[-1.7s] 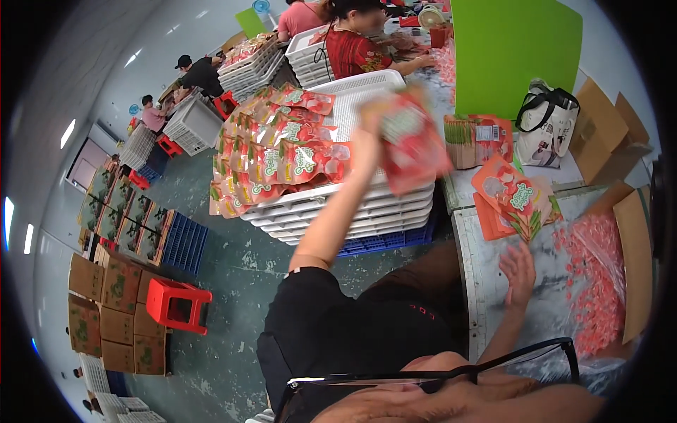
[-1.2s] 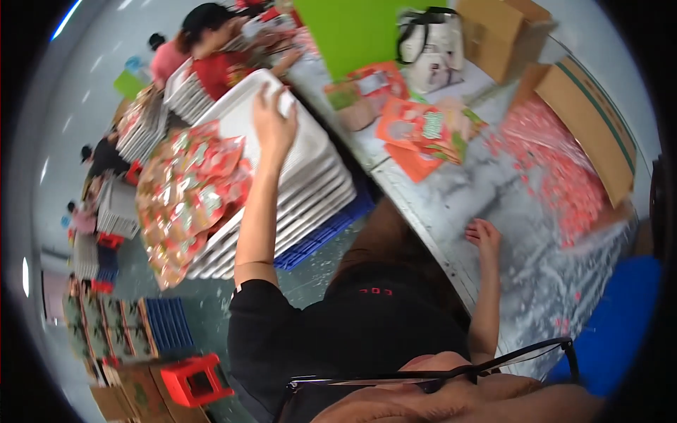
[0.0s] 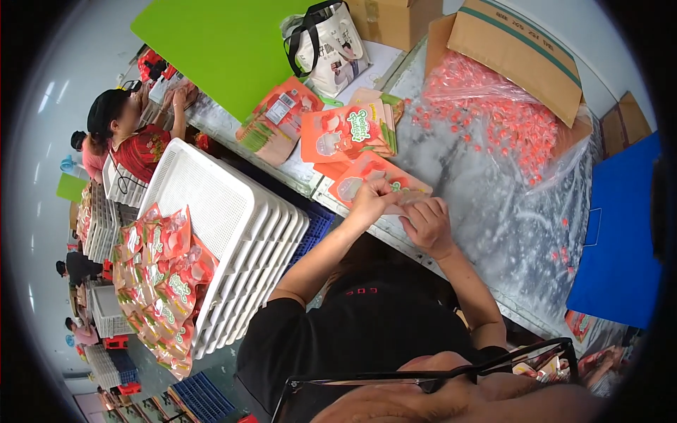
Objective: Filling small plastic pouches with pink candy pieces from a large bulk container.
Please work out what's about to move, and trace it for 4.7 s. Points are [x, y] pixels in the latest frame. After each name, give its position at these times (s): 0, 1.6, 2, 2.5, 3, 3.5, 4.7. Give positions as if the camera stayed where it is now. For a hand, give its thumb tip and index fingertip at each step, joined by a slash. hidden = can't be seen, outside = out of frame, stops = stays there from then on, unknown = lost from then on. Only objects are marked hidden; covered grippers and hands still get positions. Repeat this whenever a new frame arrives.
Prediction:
red printed candy pouch: [378, 185] [409, 219] [396, 237] [390, 244] [391, 242] [389, 243] [402, 225]
handful of pink candies: hidden [498, 116] [487, 185] [482, 206] [482, 206] [476, 210] [470, 205]
left hand: [402, 194]/[390, 200] [404, 234]/[414, 203] [390, 249]/[408, 209] [390, 251]/[399, 211] [389, 250]/[399, 211] [389, 251]/[396, 212] [405, 248]/[420, 208]
right hand: [408, 220]/[406, 209] [464, 162]/[473, 140] [462, 225]/[470, 202] [468, 207]/[474, 193] [494, 232]/[496, 217] [442, 237]/[452, 206] [438, 223]/[437, 222]

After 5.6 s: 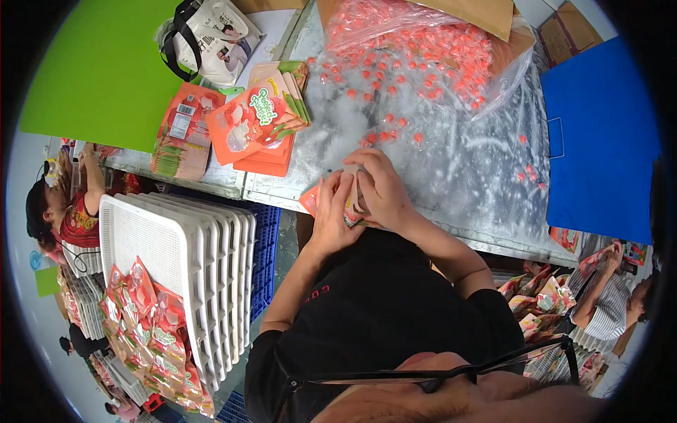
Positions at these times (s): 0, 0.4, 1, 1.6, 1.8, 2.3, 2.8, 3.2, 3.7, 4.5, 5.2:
red printed candy pouch: [341, 201] [327, 205] [327, 201] [314, 202] [314, 199] [318, 190] [331, 184] [328, 193] [326, 197] [322, 198] [329, 184]
handful of pink candies: [383, 131] [382, 132] [363, 143] [345, 142] [351, 146] [339, 172] hidden hidden hidden hidden hidden
handful of pink candies: hidden hidden hidden hidden hidden hidden [368, 72] [366, 108] [380, 126] [372, 126] [373, 143]
left hand: [362, 218]/[347, 172] [339, 214]/[303, 177] [339, 212]/[303, 173] [327, 212]/[291, 175] [326, 210]/[291, 172] [343, 202]/[323, 159] [341, 195]/[307, 155] [339, 206]/[307, 166] [335, 209]/[305, 168] [332, 211]/[302, 171] [341, 195]/[307, 158]
right hand: [362, 171]/[351, 162] [402, 119]/[394, 109] [354, 145]/[359, 123] [329, 154]/[330, 138] [341, 150]/[338, 143] [341, 182]/[331, 170] [347, 116]/[348, 94] [358, 122]/[358, 103] [392, 123]/[393, 103] [362, 129]/[360, 105] [362, 141]/[364, 136]

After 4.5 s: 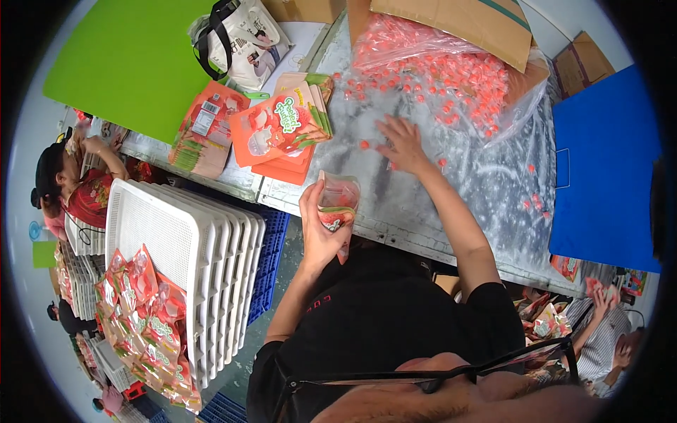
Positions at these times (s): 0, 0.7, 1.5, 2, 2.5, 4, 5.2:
red printed candy pouch: [337, 209] [344, 197] [363, 179] [353, 188] [362, 226] [361, 213] [354, 212]
handful of pink candies: [389, 146] [389, 162] [383, 148] [366, 183] hidden hidden hidden
left hand: [345, 223]/[321, 181] [356, 208]/[328, 169] [379, 196]/[351, 153] [376, 208]/[330, 161] [364, 215]/[372, 197] [350, 192]/[355, 188] [348, 187]/[352, 186]
right hand: [379, 147]/[380, 124] [379, 159]/[380, 155] [380, 140]/[372, 135] [385, 202]/[378, 196] [386, 227]/[383, 224] [379, 187]/[377, 186] [364, 184]/[363, 181]

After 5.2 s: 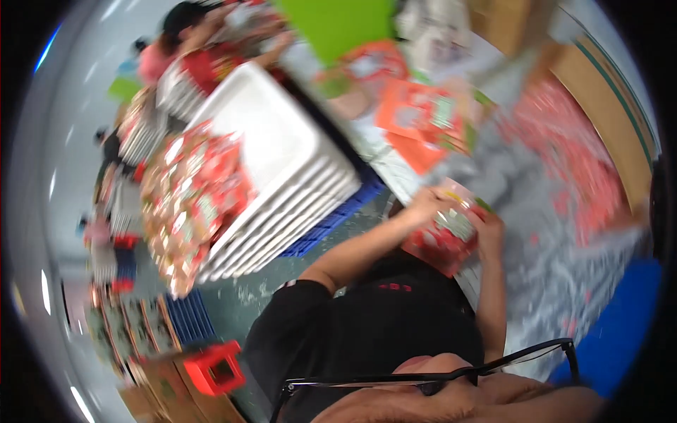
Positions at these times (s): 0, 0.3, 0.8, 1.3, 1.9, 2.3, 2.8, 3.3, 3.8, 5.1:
red printed candy pouch: [446, 228] [443, 227] [266, 107] [200, 164] [198, 171] [198, 171] [198, 171] [198, 171] [198, 171] hidden
red printed candy pouch: [425, 112] [425, 112] [425, 112] [425, 112] [425, 112] [428, 110] [443, 113] [393, 209] [366, 219] hidden
left hand: [455, 205]/[458, 207] [445, 193]/[452, 199] [237, 100]/[251, 96] [237, 128]/[223, 122] [245, 92]/[235, 88] [473, 128]/[459, 117] [462, 152]/[453, 152] [475, 210]/[468, 212] [419, 226]/[412, 234] [477, 186]/[476, 181]
right hand: [469, 212]/[469, 209] [468, 208]/[466, 202] [467, 173]/[463, 159] [464, 202]/[460, 200] [465, 208]/[462, 205] [502, 228]/[512, 219] [515, 201]/[532, 188] [458, 234]/[460, 227] [458, 237]/[459, 230] [440, 250]/[432, 237]

